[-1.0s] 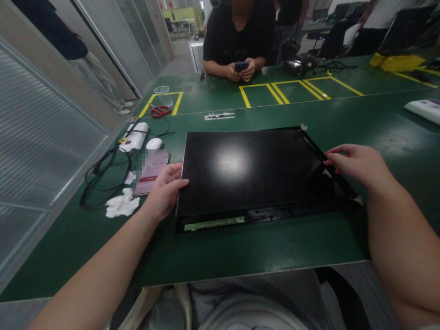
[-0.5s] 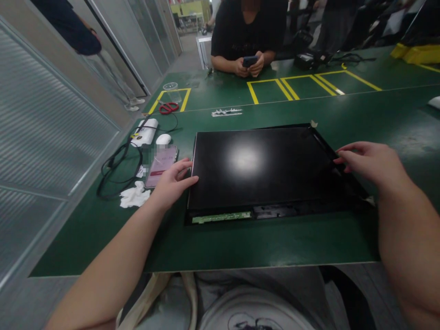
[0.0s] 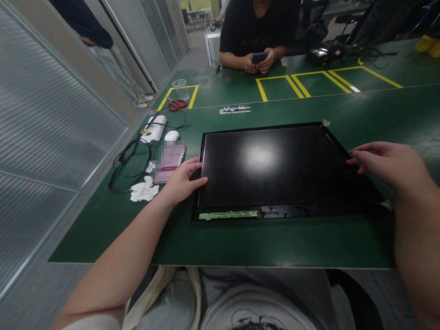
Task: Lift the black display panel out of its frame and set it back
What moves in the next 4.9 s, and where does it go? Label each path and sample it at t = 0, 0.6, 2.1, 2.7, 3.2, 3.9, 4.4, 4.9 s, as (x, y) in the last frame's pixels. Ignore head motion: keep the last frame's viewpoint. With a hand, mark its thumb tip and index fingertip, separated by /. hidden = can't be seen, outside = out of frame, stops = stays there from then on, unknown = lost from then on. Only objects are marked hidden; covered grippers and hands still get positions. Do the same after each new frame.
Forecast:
left hand: (210, 181)/(208, 167) (211, 181)/(210, 169) (210, 181)/(208, 169) (211, 179)/(209, 163) (211, 178)/(212, 167) (207, 176)/(212, 167) (208, 176)/(209, 163) (208, 174)/(207, 153)
right hand: (354, 155)/(352, 156) (350, 155)/(349, 154) (350, 155)/(349, 154) (339, 157)/(333, 148) (335, 161)/(325, 151) (353, 169)/(325, 154) (338, 163)/(326, 153) (336, 164)/(326, 152)

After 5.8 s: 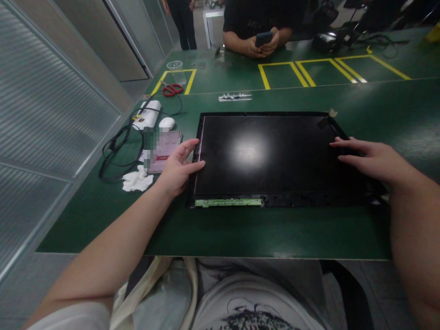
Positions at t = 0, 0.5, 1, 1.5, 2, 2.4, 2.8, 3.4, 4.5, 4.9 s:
left hand: (204, 164)/(200, 140) (204, 163)/(200, 141) (207, 166)/(199, 144) (208, 168)/(202, 145) (207, 168)/(203, 146) (208, 168)/(203, 147) (206, 164)/(203, 148) (208, 166)/(204, 150) (203, 155)/(195, 140) (206, 155)/(204, 143)

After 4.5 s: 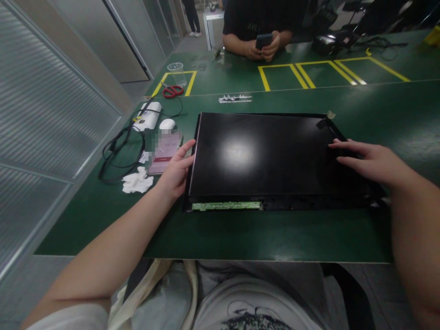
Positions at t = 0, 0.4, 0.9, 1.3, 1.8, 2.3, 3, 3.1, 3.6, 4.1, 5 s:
black display panel: (272, 153) (270, 153) (269, 154) (267, 154) (268, 151) (269, 152) (271, 146) (272, 144) (275, 143) (282, 136) (343, 117)
left hand: (203, 156)/(195, 142) (206, 156)/(204, 144) (201, 162)/(211, 145) unknown
right hand: (336, 158)/(328, 147) (336, 157)/(327, 147) (335, 158)/(326, 147) (335, 158)/(326, 147) (336, 158)/(327, 147) (336, 158)/(326, 147) (336, 149)/(344, 137) (338, 147)/(340, 140) (342, 146)/(342, 142) (372, 136)/(361, 122) outside

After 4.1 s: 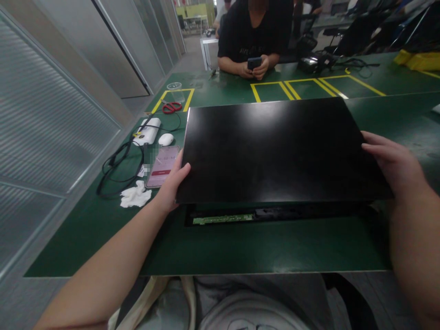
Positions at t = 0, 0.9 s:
black display panel: (274, 148) (329, 129)
left hand: (192, 164)/(194, 145) (197, 166)/(208, 163)
right hand: (355, 146)/(345, 134) (435, 141)/(435, 136)

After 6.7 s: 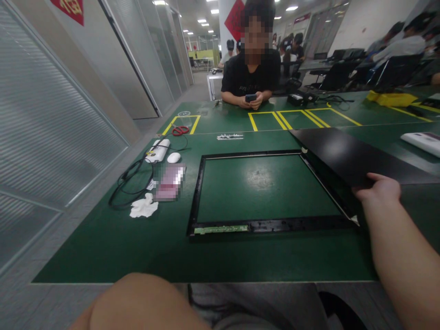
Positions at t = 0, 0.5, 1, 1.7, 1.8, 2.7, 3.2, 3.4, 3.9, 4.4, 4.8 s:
black display panel: (352, 155) (352, 152) (352, 150) (277, 163) (273, 166) (252, 175) (251, 178) (252, 178) (255, 179) stops

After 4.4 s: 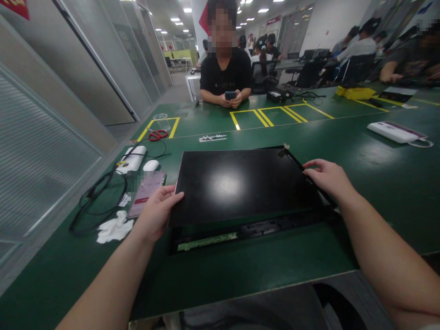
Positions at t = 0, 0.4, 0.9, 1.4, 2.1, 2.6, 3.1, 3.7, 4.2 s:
left hand: (187, 197)/(180, 189) (190, 197)/(181, 190) (190, 193)/(184, 186) (188, 196)/(189, 183) (186, 195)/(183, 179) (185, 194)/(182, 179) (187, 196)/(185, 179) (193, 197)/(191, 179) (194, 196)/(191, 179)

